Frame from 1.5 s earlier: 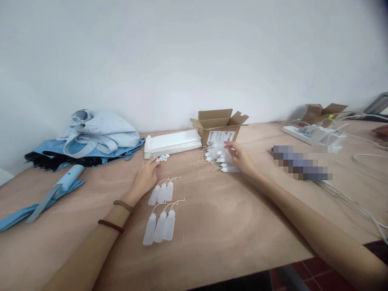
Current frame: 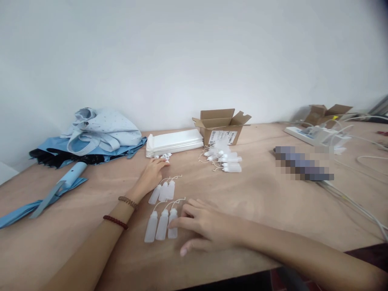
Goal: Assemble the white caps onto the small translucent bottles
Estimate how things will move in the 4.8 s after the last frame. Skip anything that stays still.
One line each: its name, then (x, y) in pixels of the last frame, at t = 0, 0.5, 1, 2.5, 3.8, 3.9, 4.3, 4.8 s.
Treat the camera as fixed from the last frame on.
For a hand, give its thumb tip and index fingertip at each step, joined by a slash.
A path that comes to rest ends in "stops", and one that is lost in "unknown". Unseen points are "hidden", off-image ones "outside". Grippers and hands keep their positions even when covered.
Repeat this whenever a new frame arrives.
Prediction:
small translucent bottle with string: (173, 224) (185, 210) (196, 185) (201, 185) (202, 186) (203, 186) (198, 182) (197, 183)
small white cap: hidden hidden (166, 161) (191, 180) (193, 183) (195, 183) (191, 180) (189, 183)
left hand: (157, 172)/(171, 165) (159, 169)/(170, 163) (180, 166)/(174, 167) (192, 183)/(194, 180) (194, 180)/(190, 193) (195, 182)/(193, 190) (194, 178)/(192, 189) (196, 183)/(193, 187)
right hand: (182, 259)/(170, 228) (187, 227)/(186, 222) (198, 195)/(195, 195) (204, 180)/(204, 180) (204, 180)/(205, 180) (205, 180)/(206, 180) (202, 178)/(203, 180) (203, 182)/(197, 182)

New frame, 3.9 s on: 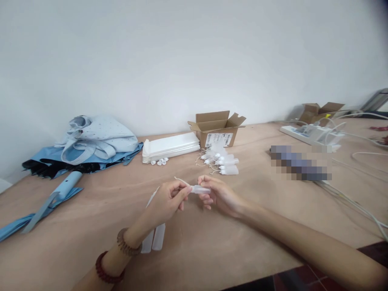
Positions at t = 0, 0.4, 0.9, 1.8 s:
small translucent bottle with string: (201, 190) (195, 186) stops
right hand: (201, 185)/(202, 185) (198, 183)/(199, 186) (199, 188)/(193, 188) (200, 187)/(194, 189)

